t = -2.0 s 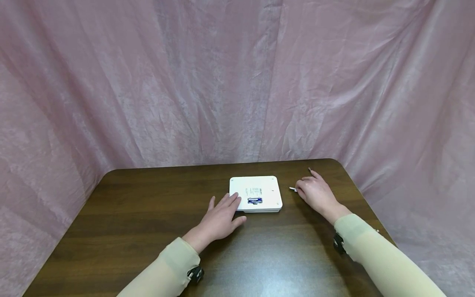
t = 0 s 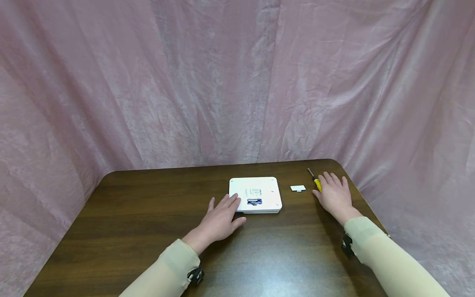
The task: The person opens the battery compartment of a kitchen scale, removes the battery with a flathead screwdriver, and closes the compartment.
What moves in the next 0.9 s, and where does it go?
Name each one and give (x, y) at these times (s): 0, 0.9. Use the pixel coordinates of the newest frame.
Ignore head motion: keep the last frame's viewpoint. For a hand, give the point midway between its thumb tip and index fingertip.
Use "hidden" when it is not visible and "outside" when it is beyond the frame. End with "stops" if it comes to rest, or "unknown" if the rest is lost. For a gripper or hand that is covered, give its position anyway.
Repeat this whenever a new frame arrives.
right hand: (314, 183) (321, 191)

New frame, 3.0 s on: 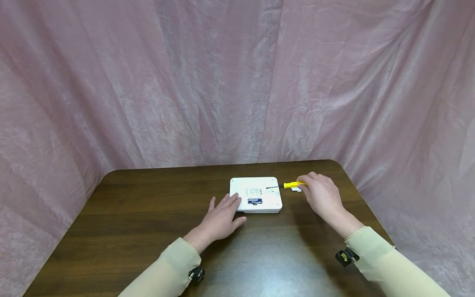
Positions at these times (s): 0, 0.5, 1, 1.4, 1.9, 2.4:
yellow-handled screwdriver: (287, 186) (279, 191) (278, 191) (275, 191) (274, 191) (279, 191)
right hand: (296, 184) (287, 188) (286, 187) (281, 186) (281, 185) (290, 188)

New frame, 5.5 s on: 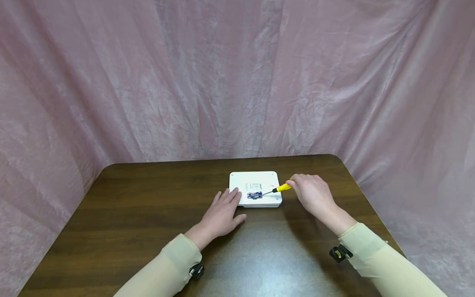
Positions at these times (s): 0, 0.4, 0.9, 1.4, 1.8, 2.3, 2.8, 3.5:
yellow-handled screwdriver: (279, 189) (277, 188) (279, 189) (281, 191) (281, 190) (284, 192) (289, 185) (299, 177)
right hand: (286, 185) (283, 185) (286, 185) (290, 188) (289, 189) (293, 192) (297, 187) (307, 182)

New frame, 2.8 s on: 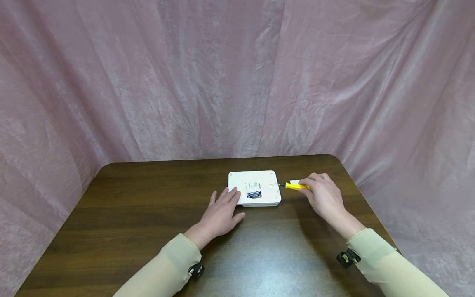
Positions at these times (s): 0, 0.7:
yellow-handled screwdriver: (289, 186) (298, 178)
right hand: (296, 188) (306, 183)

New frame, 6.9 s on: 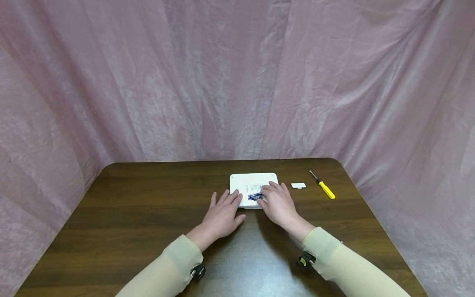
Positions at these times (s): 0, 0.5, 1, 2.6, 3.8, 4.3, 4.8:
blue battery: (255, 196) (254, 194) (255, 194) (299, 186) (308, 194) stops
right hand: (257, 196) (254, 192) (257, 192) (299, 188) (311, 199) stops

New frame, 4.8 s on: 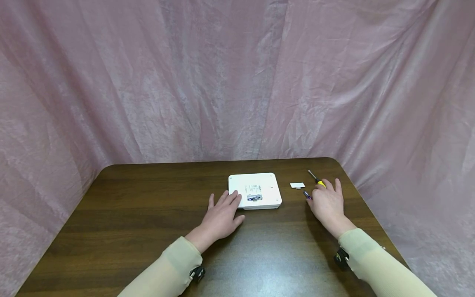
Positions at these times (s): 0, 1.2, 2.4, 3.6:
right hand: (308, 200) (279, 186) (256, 197) (257, 197)

